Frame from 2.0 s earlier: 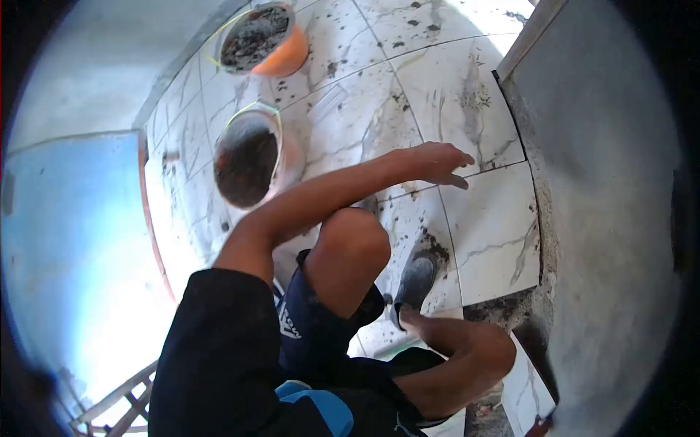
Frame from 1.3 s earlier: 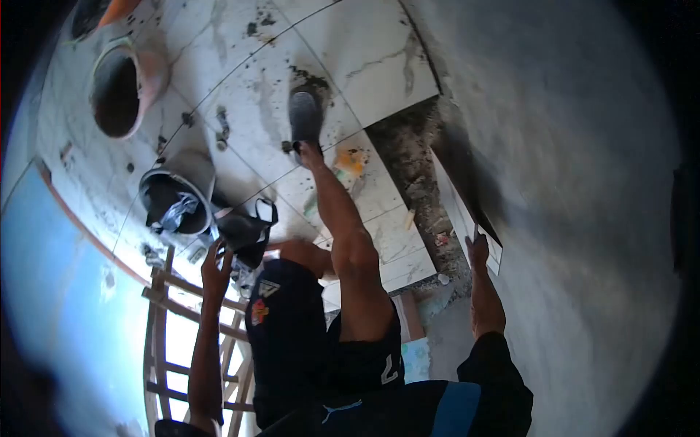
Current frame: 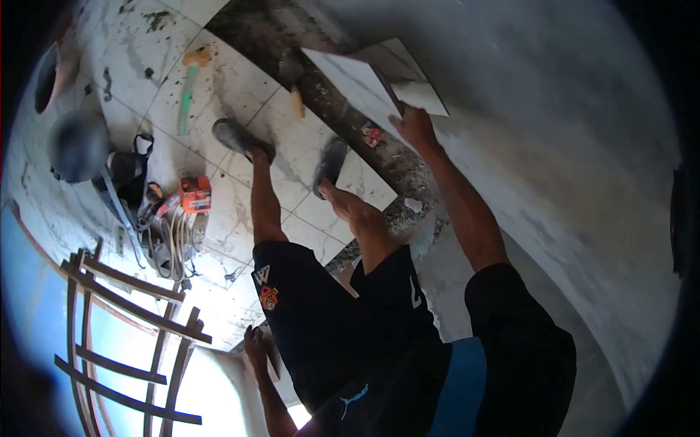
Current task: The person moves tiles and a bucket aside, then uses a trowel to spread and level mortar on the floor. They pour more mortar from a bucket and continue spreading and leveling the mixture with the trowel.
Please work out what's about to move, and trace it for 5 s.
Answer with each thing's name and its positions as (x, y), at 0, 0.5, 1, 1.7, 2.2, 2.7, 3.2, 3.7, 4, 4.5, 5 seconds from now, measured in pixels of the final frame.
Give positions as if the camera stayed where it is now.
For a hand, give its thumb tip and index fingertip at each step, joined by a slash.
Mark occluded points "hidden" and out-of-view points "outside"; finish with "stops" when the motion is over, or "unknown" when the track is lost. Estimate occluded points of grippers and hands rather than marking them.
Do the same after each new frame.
white marble-pattern tile: (355, 85) (425, 181) (438, 177) (445, 173) (446, 169) (460, 177) stops
white marble-pattern tile: (405, 74) (405, 74) (405, 74) (405, 74) (405, 74) (393, 72) (374, 90) (436, 184) (440, 199) (444, 191) (448, 183)
left hand: (256, 331)/(249, 326) (278, 336)/(270, 330) (257, 351)/(248, 345) (256, 345)/(247, 342) (264, 349)/(257, 348) (289, 342)/(281, 340) (252, 318)/(247, 315) (257, 324)/(251, 318) (280, 333)/(273, 328) (295, 340)/(285, 337) (296, 334)/(287, 331)
right hand: (389, 120)/(401, 115) (437, 195)/(441, 187) (455, 202)/(458, 199) (467, 193)/(475, 191) (467, 186)/(475, 186) (412, 96)/(427, 81) (396, 112)/(403, 106) (456, 213)/(458, 207) (456, 222)/(457, 218) (458, 208)/(464, 210) (469, 202)/(472, 204)

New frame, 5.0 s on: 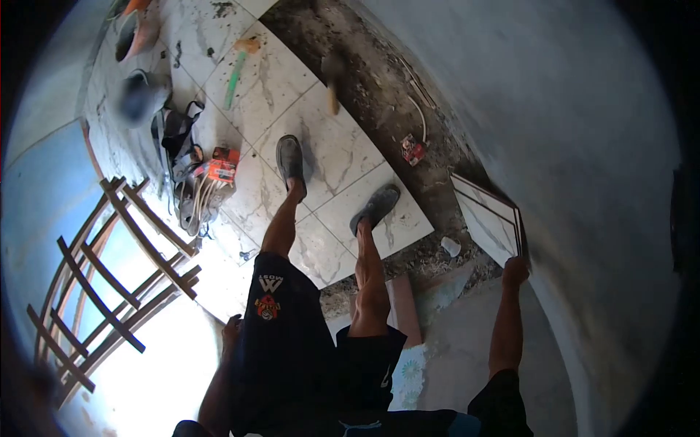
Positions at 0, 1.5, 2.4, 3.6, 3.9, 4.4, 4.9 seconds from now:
white marble-pattern tile: (487, 224) (373, 86) stops
steel trowel with wooden handle: (332, 79) (325, 15) (317, 29) (297, 38) (301, 56) (310, 63) (303, 48)
left hand: (242, 320)/(238, 313) (255, 111)/(257, 102) (256, 104)/(257, 97) (252, 102)/(254, 95) (259, 63)/(267, 52) (318, 80)/(325, 70) (313, 72)/(319, 62)
right hand: (509, 256)/(512, 260) (313, 26)/(325, 19) (316, 41)/(330, 39) (295, 62)/(308, 59) (300, 77)/(309, 75) (316, 88)/(321, 84) (309, 78)/(315, 75)

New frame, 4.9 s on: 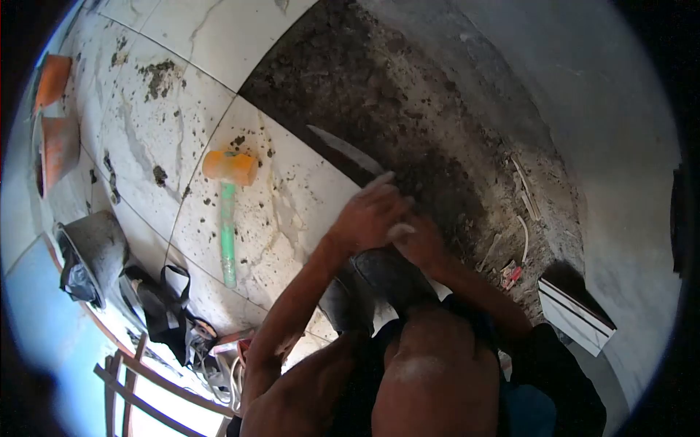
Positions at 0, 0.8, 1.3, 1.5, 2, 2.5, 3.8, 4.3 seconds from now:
steel trowel with wooden handle: (352, 154) (367, 171) (338, 155) (346, 158) (320, 138) (294, 126) (295, 115) (324, 96)
left hand: (410, 233)/(410, 199) (425, 250)/(422, 215) (397, 221)/(392, 190) (415, 234)/(406, 199) (387, 202)/(379, 175) (354, 182)/(348, 162) (356, 166)/(353, 146) (379, 157)/(370, 135)
right hand: (391, 234)/(395, 219) (403, 250)/(408, 241) (372, 227)/(380, 216) (393, 233)/(393, 224) (364, 212)/(370, 201) (339, 194)/(345, 184) (338, 181)/(346, 174) (360, 160)/(367, 156)

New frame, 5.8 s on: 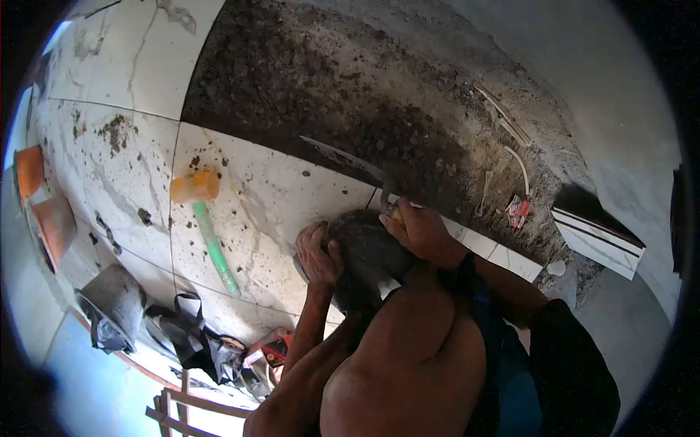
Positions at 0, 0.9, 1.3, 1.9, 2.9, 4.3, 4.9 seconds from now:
steel trowel with wooden handle: (355, 166) (365, 141) (395, 57) (360, 73) (283, 54) (204, 74) outside
orange mallet with green handle: (202, 215) (202, 215) (202, 215) (203, 213) (177, 265) (188, 269) (188, 269)
left hand: (334, 241)/(323, 228) (318, 206)/(290, 194) (372, 202)/(361, 177) (207, 221)/(189, 222) (182, 273)/(169, 283) (212, 240)/(194, 239) (211, 240)/(195, 237)
right hand: (383, 221)/(396, 207) (395, 186)/(405, 176) (381, 155)/(393, 127) (377, 135)/(391, 119) (298, 103)/(321, 92) (262, 113)/(259, 79) (273, 27)/(294, 4)

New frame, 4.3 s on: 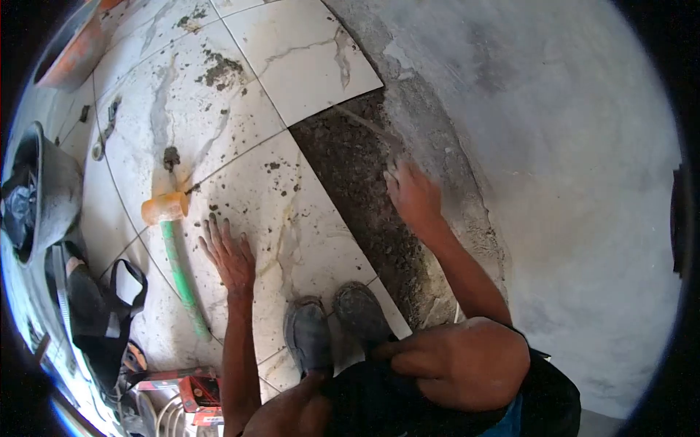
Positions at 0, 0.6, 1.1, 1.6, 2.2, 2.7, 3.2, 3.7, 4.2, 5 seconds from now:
steel trowel with wooden handle: (374, 130) (397, 112) (398, 116) (411, 121) (420, 169) (426, 191) (451, 231) (460, 233) (464, 229) (456, 228)
right hand: (387, 182)/(399, 164) (391, 135)/(405, 131) (392, 144)/(402, 147) (405, 154)/(413, 157) (419, 193)/(428, 188) (423, 222)/(428, 225) (447, 257)/(458, 251) (453, 257)/(455, 254) (458, 256)/(462, 252) (451, 260)/(459, 254)

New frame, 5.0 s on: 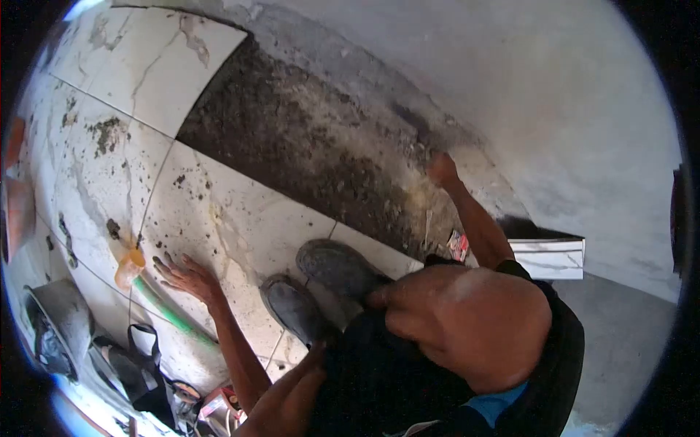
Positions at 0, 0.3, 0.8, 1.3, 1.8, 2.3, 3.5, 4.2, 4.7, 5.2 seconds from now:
steel trowel with wooden handle: (416, 126) (415, 125) (398, 114) (288, 48) (252, 20) (249, 32) (277, 40) (286, 38) (278, 46) (282, 41)
right hand: (425, 163)/(433, 153) (425, 158)/(427, 153) (395, 154)/(410, 143) (300, 81)/(314, 78) (259, 61)/(274, 49) (254, 60)/(269, 55) (283, 81)/(296, 73) (287, 78)/(302, 68) stops

